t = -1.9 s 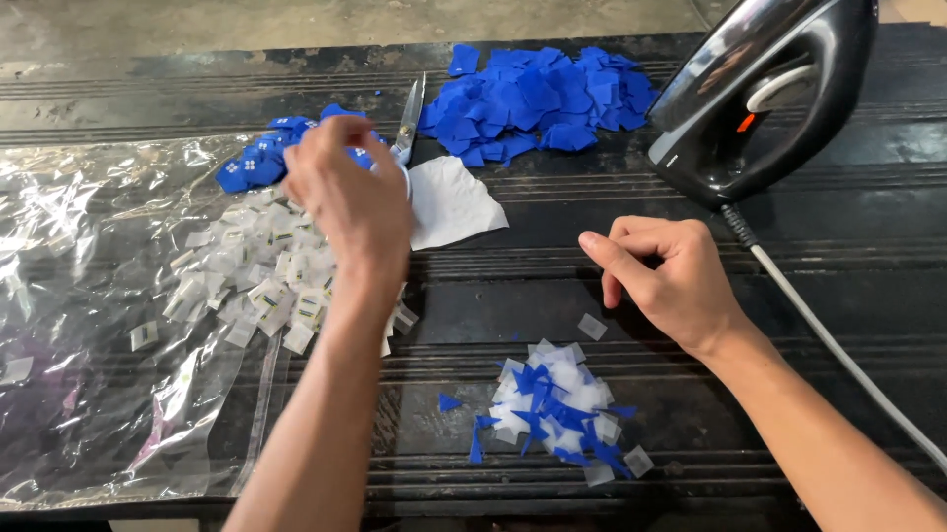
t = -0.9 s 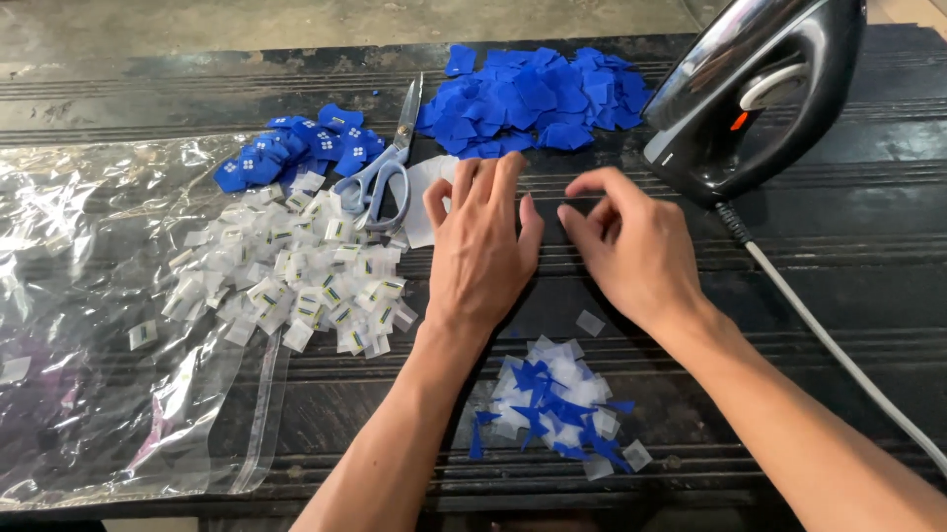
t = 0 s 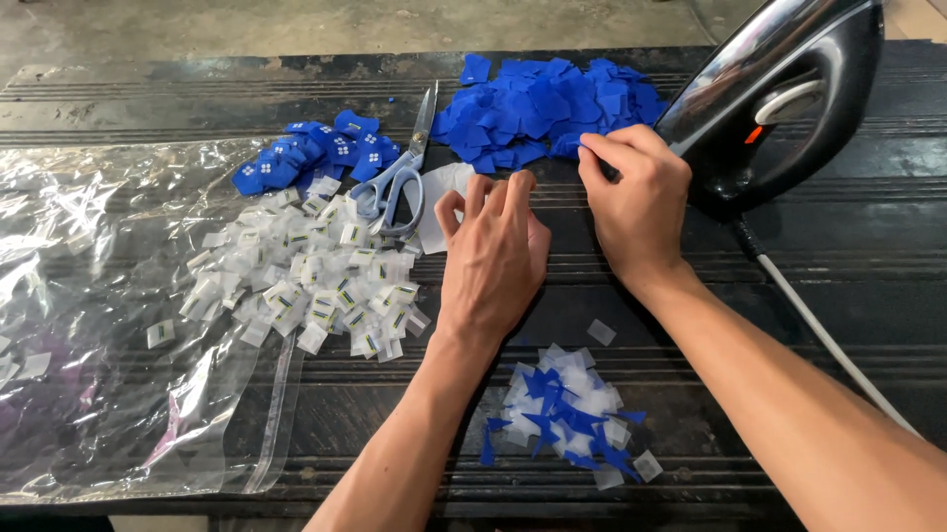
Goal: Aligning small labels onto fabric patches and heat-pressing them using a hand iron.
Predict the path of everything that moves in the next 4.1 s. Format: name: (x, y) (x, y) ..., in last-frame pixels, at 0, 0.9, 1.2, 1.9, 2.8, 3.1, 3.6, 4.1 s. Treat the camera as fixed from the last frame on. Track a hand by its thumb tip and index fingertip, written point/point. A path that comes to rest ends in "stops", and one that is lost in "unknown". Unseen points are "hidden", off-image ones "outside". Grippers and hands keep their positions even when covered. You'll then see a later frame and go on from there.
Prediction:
blue fabric patch: (586, 146) (570, 227) stops
left hand: (522, 223)/(533, 187) (544, 243)/(566, 243) (533, 229)/(553, 236) (446, 254)/(427, 224) (427, 201)/(410, 203) (569, 185)/(556, 185) (578, 207)/(570, 160) (580, 214)/(574, 158)
right hand: (583, 147)/(583, 131) (575, 241)/(582, 215) (573, 232)/(575, 200) (582, 228)/(581, 208) (572, 237)/(574, 215) (583, 224)/(581, 206) (599, 199)/(583, 199) (601, 204)/(594, 205)

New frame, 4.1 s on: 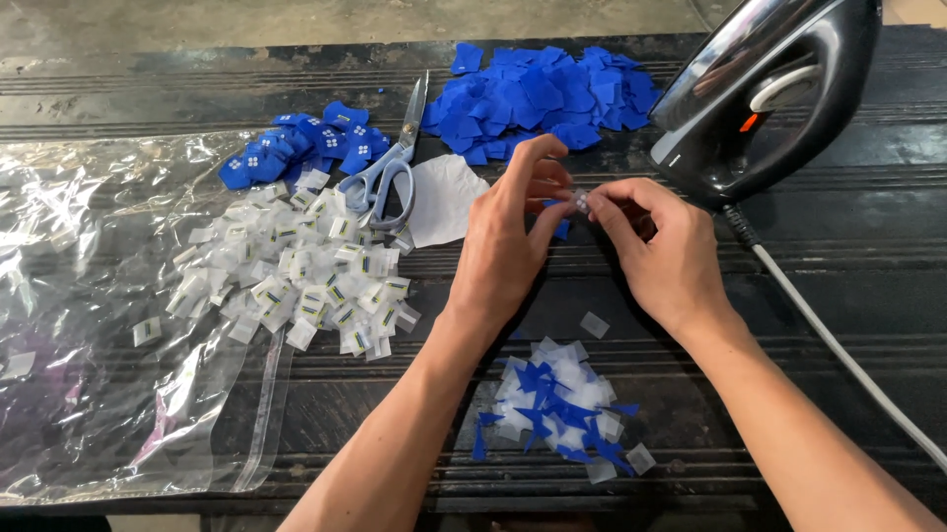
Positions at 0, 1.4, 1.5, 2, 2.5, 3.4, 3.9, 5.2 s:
white pressing sheet: (441, 201) (441, 201) (441, 201) (441, 201) (441, 201) (441, 201) (449, 188) (565, 227)
small translucent label: (582, 202) (563, 196) (554, 205) (557, 212) (557, 211) (557, 215) (557, 215) hidden
left hand: (572, 205)/(564, 148) (541, 229)/(536, 222) (543, 229)/(539, 221) (546, 229)/(540, 223) (546, 229)/(540, 224) (547, 230)/(543, 231) (487, 240)/(482, 192) (575, 246)/(537, 178)
right hand: (593, 195)/(586, 196) (569, 208)/(565, 195) (560, 212)/(556, 198) (560, 220)/(560, 196) (560, 219)/(556, 191) (591, 183)/(577, 174) (600, 185)/(582, 177) (609, 170)/(614, 170)

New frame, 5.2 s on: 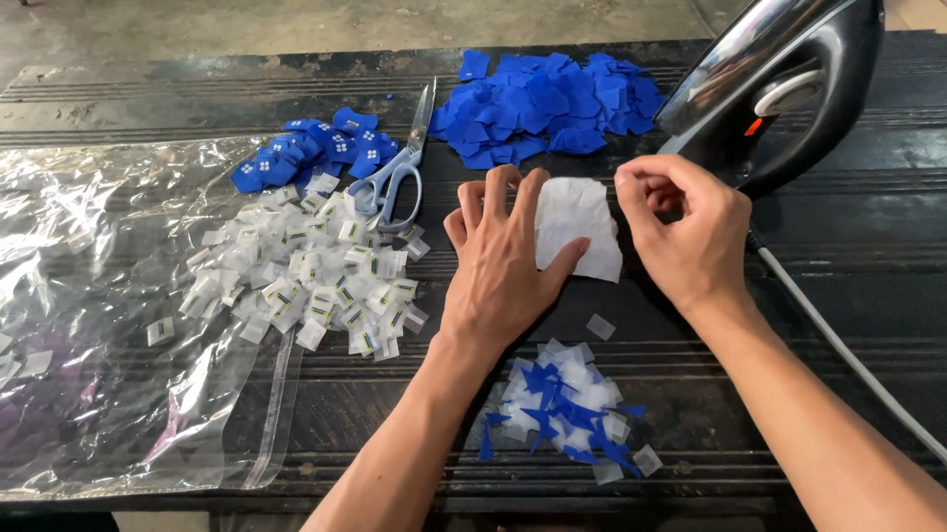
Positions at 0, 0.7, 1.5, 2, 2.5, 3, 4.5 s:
black clothes iron: (774, 99) (774, 99) (777, 70) (754, 209) (729, 220) (728, 214) (758, 89)
left hand: (580, 248)/(543, 181) (561, 246)/(539, 211) stops
right hand: (614, 173)/(619, 173) (665, 164)/(651, 164) (840, 63)/(811, 115) (705, 110)/(749, 167) (660, 151)/(718, 187) (658, 150)/(713, 168) (885, 39)/(842, 76)

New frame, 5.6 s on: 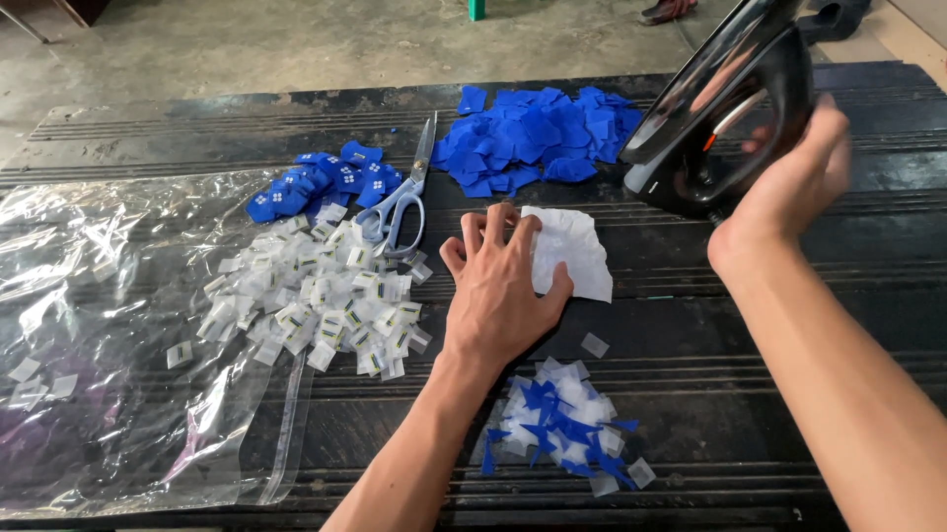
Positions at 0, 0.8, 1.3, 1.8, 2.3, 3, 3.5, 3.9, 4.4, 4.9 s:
white pressing sheet: (567, 253) (566, 253) (567, 253) (572, 244) (567, 242) (568, 243) (568, 241) (560, 224) (555, 218) (544, 206)
left hand: (563, 268)/(534, 239) (564, 268)/(533, 238) (563, 269)/(535, 235) (557, 294)/(556, 260) (554, 268)/(554, 261) (554, 274)/(560, 239) (562, 293)/(559, 249) (550, 252)/(551, 244) (544, 243)/(539, 231) (530, 233)/(526, 221)
right hand: (822, 111)/(788, 112) (701, 182)/(775, 131) (695, 189)/(820, 127) (631, 222)/(630, 211) (617, 240)/(617, 229) (628, 232)/(625, 230) (625, 234)/(616, 241) (653, 219)/(646, 221) (588, 244)/(572, 228) (583, 263)/(573, 262)

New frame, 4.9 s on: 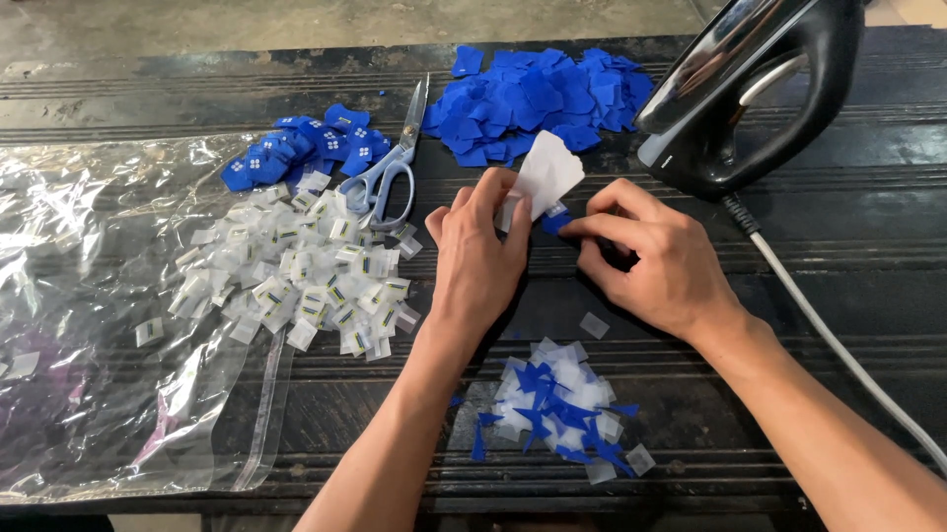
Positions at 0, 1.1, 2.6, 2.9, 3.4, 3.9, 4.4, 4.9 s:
white pressing sheet: (543, 176) (457, 191) (443, 189) stops
blue fabric patch: (556, 222) (579, 221) (575, 217) (572, 208) (565, 207) (566, 203) (562, 210) (563, 212)
small translucent label: (556, 211) (579, 213) (578, 210) (574, 199) (566, 197) stops
left hand: (526, 206)/(522, 192) (497, 211)/(451, 201) (551, 222)/(560, 172) (559, 222)/(559, 166) (553, 218)/(559, 183) (555, 217)/(554, 169) stops
right hand: (583, 239)/(573, 238) (596, 222)/(584, 232) (572, 224)/(574, 189) (572, 215)/(574, 171) (567, 207)/(575, 191) (569, 217)/(575, 196) (568, 216)/(569, 203) (571, 208)/(573, 200)

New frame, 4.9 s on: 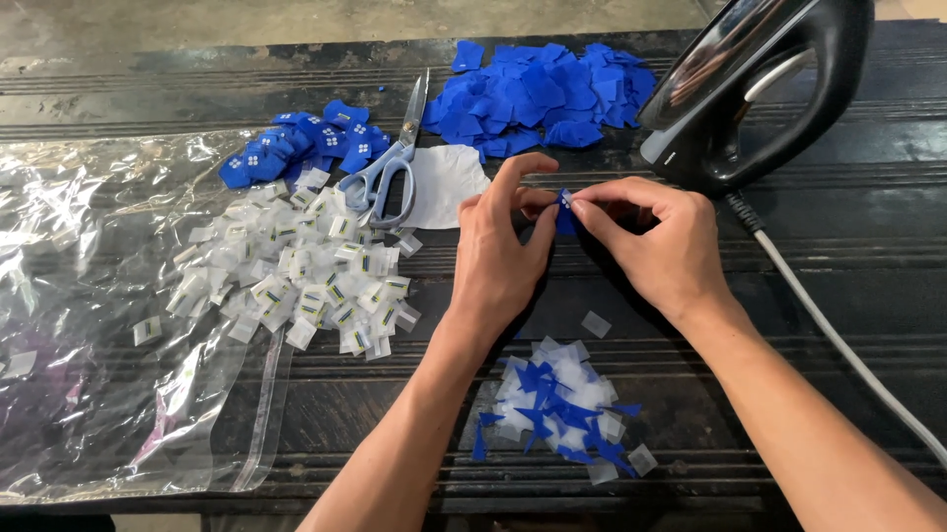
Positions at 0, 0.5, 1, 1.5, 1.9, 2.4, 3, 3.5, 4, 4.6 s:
blue fabric patch: (565, 211) (566, 208) (561, 209) (564, 208) (565, 208) (546, 194) (340, 149) stops
small translucent label: (568, 198) (587, 194) (591, 353) (586, 361) (590, 370) hidden hidden hidden hidden hidden
left hand: (554, 216)/(557, 164) (550, 209)/(551, 165) (538, 210)/(542, 176) (544, 204)/(547, 175) (544, 204)/(547, 178) (527, 187)/(535, 171) (334, 144)/(335, 129) (345, 114)/(360, 101) (522, 191)/(527, 180) (515, 192)/(516, 196)
right hand: (573, 207)/(575, 199) (595, 189)/(587, 185) (593, 350)/(580, 341) (590, 365)/(581, 358) (592, 380)/(586, 360) (603, 209)/(591, 231) (609, 215)/(597, 230) (609, 218)/(601, 245) (598, 215)/(584, 235) (563, 155)/(574, 124)

